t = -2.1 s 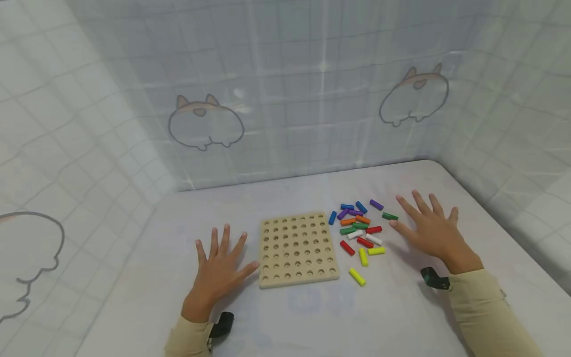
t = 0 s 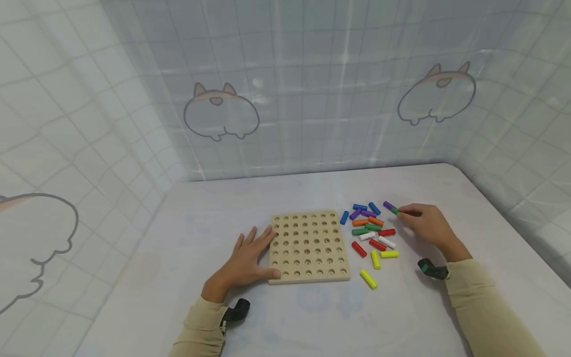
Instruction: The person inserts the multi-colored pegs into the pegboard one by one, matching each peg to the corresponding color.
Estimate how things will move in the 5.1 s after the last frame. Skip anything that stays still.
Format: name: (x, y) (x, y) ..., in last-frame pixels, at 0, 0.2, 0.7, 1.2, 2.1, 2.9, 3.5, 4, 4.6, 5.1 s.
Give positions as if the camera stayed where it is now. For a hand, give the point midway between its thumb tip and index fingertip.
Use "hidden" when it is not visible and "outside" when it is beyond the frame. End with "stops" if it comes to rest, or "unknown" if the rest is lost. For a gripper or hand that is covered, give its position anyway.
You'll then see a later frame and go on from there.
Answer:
green peg: (397, 212) (394, 208) (389, 206) (374, 205) (356, 206) (342, 208) (338, 207) (335, 208) stops
right hand: (392, 215) (390, 211) (383, 209) (368, 207) (350, 206) (335, 206) (330, 206) (328, 208) stops

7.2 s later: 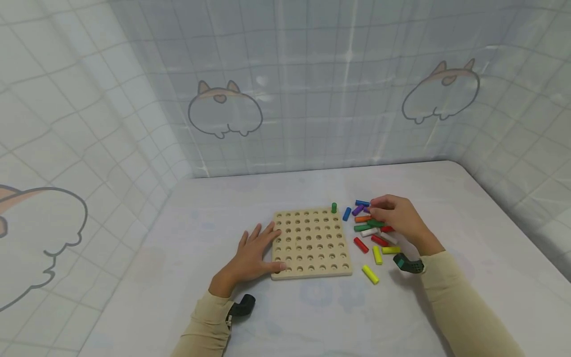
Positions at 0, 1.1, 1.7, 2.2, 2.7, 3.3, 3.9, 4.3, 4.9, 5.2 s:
green peg: (376, 224) (376, 224) (373, 223) (373, 223) (373, 219) (371, 213) (361, 207) (351, 202) (344, 198) (341, 195)
right hand: (363, 208) (370, 222) (367, 224) (366, 226) (367, 220) (363, 211) (354, 202) (345, 199) (338, 194) (336, 191)

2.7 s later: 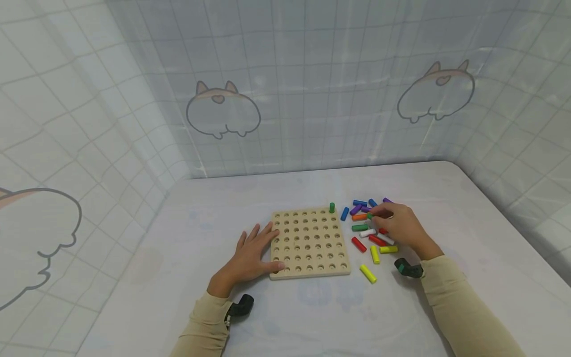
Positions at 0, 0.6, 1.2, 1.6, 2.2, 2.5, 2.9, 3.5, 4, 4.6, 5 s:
green peg: (371, 217) (369, 211) (359, 206) (349, 201) (342, 197) (339, 194) (331, 191) (324, 197) (323, 201) stops
right hand: (365, 219) (361, 210) (352, 201) (343, 198) (336, 194) (333, 190) (325, 187) (318, 194) (317, 198) (315, 201) (314, 202)

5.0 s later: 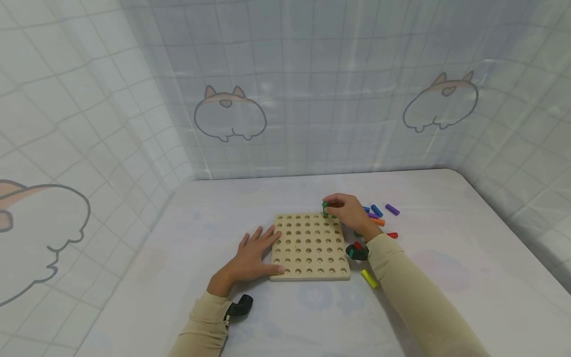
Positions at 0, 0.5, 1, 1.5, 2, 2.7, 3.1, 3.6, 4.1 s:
right hand: (317, 206) (317, 206) (316, 206) (322, 201) (338, 201) (354, 221) (354, 226) (353, 230) (354, 225)

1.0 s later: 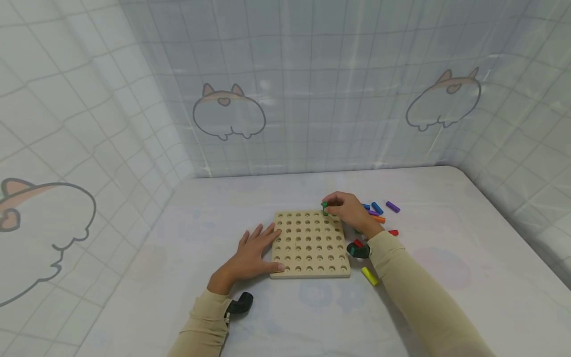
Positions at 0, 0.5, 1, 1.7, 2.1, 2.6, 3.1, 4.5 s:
green peg: (362, 235) (362, 235) (362, 235) (362, 235) (362, 235) (362, 231) (362, 225) (365, 219)
right hand: (316, 207) (321, 201) (338, 202) (354, 223) (354, 227) (353, 231) (354, 226) (355, 216)

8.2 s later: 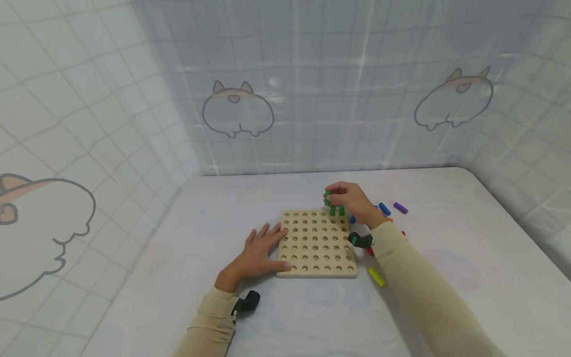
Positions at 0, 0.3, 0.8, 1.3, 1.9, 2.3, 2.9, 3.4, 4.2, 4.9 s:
green peg: (327, 198) (323, 202) (323, 207) stops
right hand: (320, 194) (315, 198) (313, 204) (313, 208) (314, 204) (333, 192) (356, 206) (367, 227) (370, 258) (365, 274)

